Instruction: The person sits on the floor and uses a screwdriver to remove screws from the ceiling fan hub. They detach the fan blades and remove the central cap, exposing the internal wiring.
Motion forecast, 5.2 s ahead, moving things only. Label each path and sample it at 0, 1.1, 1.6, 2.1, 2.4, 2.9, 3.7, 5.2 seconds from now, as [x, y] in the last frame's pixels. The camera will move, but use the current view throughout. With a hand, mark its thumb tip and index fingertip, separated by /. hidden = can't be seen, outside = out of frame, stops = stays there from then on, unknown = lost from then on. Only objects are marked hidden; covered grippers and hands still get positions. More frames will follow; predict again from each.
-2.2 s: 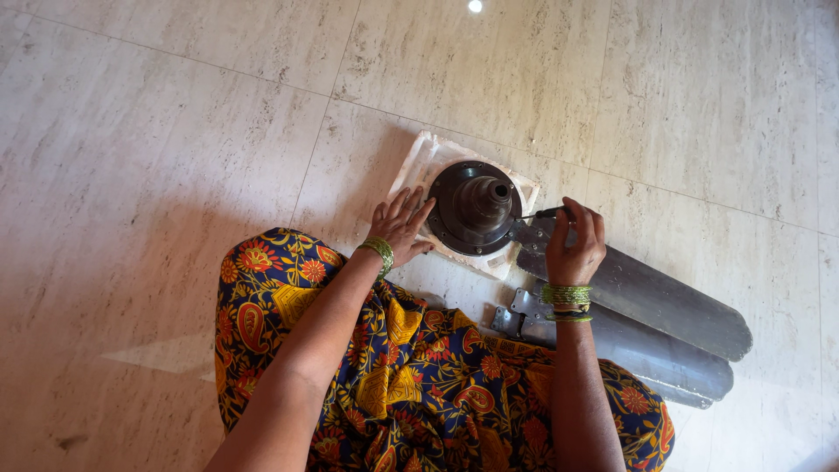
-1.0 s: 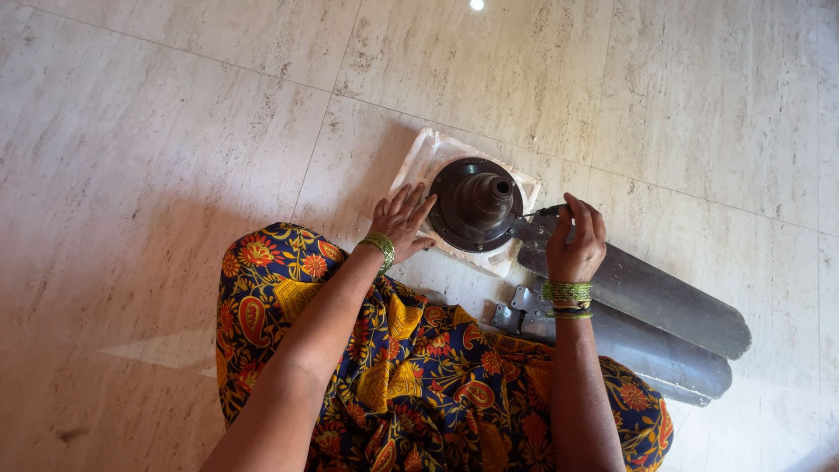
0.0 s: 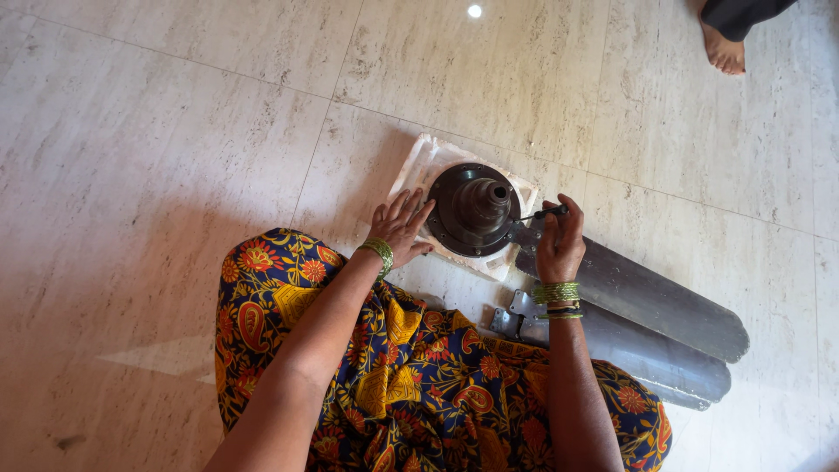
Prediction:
black-handled screwdriver: [545, 212] [523, 226] [441, 285] [438, 259] [562, 233] [545, 234] [546, 237] [541, 241]
small metal screw: [514, 220] [517, 221] [485, 239] [455, 257] [437, 268] stops
right hand: [554, 217]/[563, 198] [522, 228]/[521, 216] [442, 286]/[444, 283] [440, 262]/[439, 250] [570, 226]/[576, 219] [540, 227]/[553, 229] [538, 225]/[553, 238] [556, 238]/[540, 233]

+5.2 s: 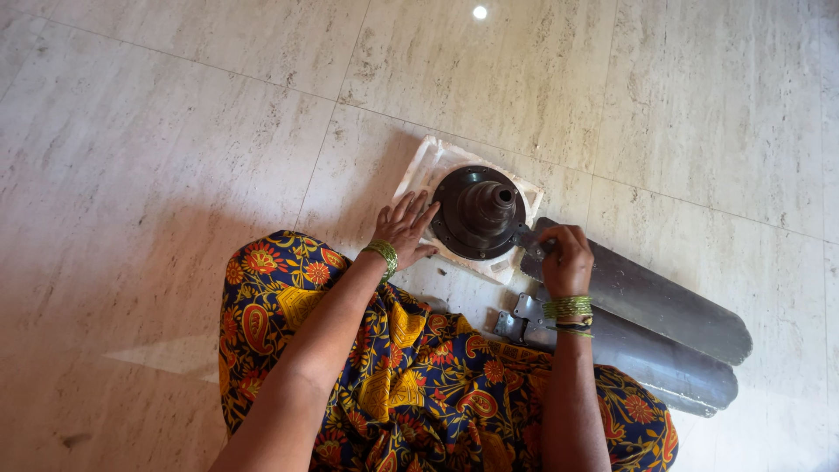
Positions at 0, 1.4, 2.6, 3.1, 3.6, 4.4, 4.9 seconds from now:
right hand: [562, 243]/[546, 237] [557, 235]/[570, 224] [549, 234]/[554, 216] [551, 229]/[566, 227] [545, 231]/[559, 227] stops

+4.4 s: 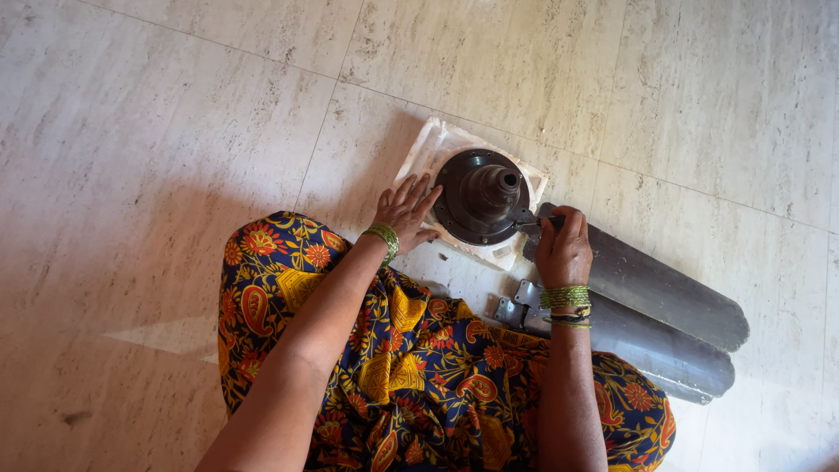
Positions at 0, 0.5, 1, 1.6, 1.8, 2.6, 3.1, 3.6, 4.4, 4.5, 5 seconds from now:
right hand: [546, 219]/[559, 213] [550, 217]/[559, 214] [547, 219]/[558, 216] [547, 222]/[555, 218] [548, 223]/[556, 219] [550, 213]/[569, 219] [552, 215]/[568, 214] [565, 220]/[576, 218] [547, 225]/[557, 220] [539, 231]/[548, 219] [542, 221]/[555, 214]

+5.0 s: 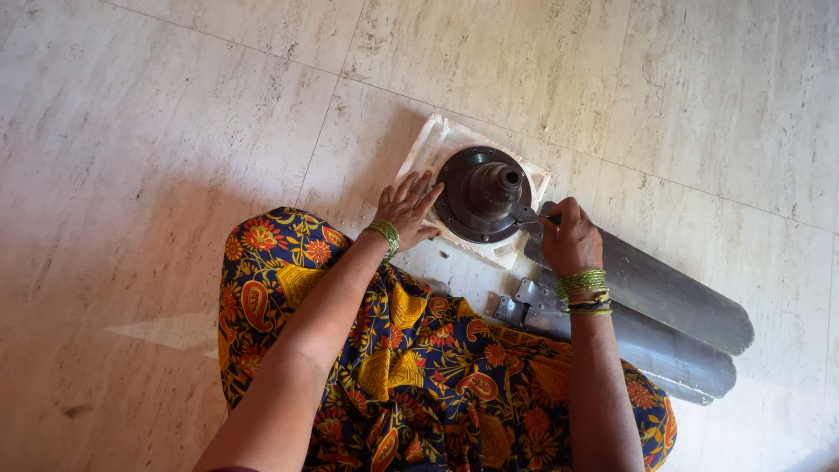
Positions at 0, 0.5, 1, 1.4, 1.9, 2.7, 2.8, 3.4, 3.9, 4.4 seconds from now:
black-handled screwdriver: [547, 220] [538, 223] [539, 219] [552, 217] [552, 215] [552, 214] [548, 212] [546, 227] [552, 228] [573, 228]
right hand: [543, 219]/[557, 212] [538, 225]/[537, 217] [543, 213]/[546, 209] [555, 219]/[559, 206] [558, 208]/[565, 192] [564, 210]/[570, 190] [562, 211]/[559, 189] [556, 209]/[556, 191] [550, 228]/[562, 225] [574, 223]/[585, 212]

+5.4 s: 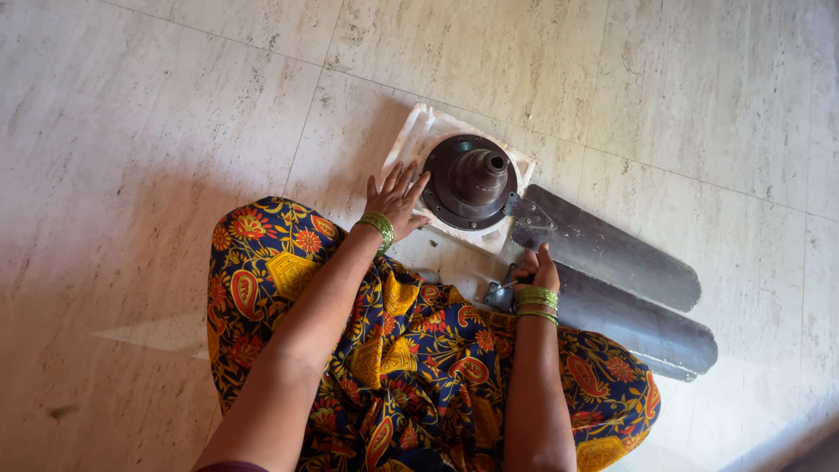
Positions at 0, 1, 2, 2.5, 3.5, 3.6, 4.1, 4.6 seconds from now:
black-handled screwdriver: [514, 275] [520, 275] [518, 271] [514, 273] [557, 213] [554, 207] [544, 212] [536, 211]
dark fan blade: [604, 249] [661, 254] [624, 257] [602, 267] stops
left hand: [427, 222]/[427, 171] [504, 210]/[504, 203] [486, 217]/[495, 207] [481, 245]/[496, 235] [497, 259]/[502, 239] [471, 233]/[477, 211] [439, 218]/[430, 164] [438, 218]/[429, 166]
right hand: [548, 240]/[539, 253] [548, 242]/[552, 251] [544, 243]/[542, 256] [538, 248]/[532, 256] [582, 200]/[584, 206] [573, 200]/[577, 206] [557, 209]/[561, 207] [550, 209]/[553, 209]

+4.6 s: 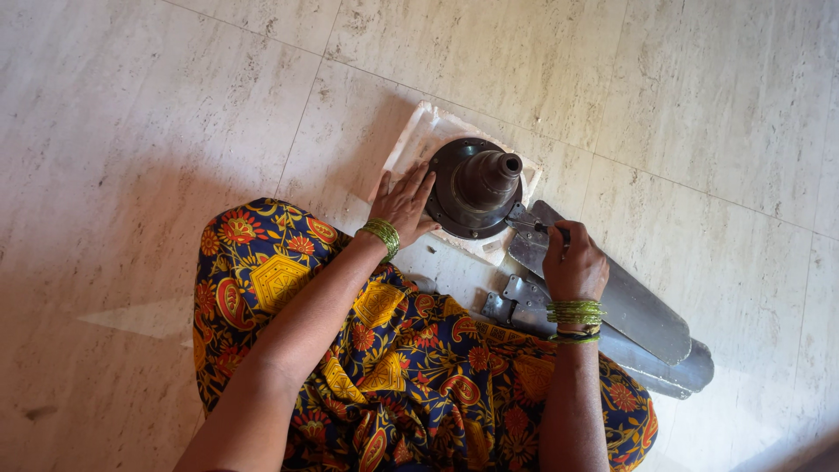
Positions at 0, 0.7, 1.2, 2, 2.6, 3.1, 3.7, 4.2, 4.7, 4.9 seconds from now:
right hand: [556, 228]/[559, 227] [554, 220]/[564, 211] [554, 216]/[555, 205] [556, 215]/[563, 203] [558, 216]/[561, 205] [555, 216]/[562, 205] [554, 214]/[566, 220] [560, 215]/[560, 211] [554, 215]/[555, 210] [564, 220]/[569, 195]

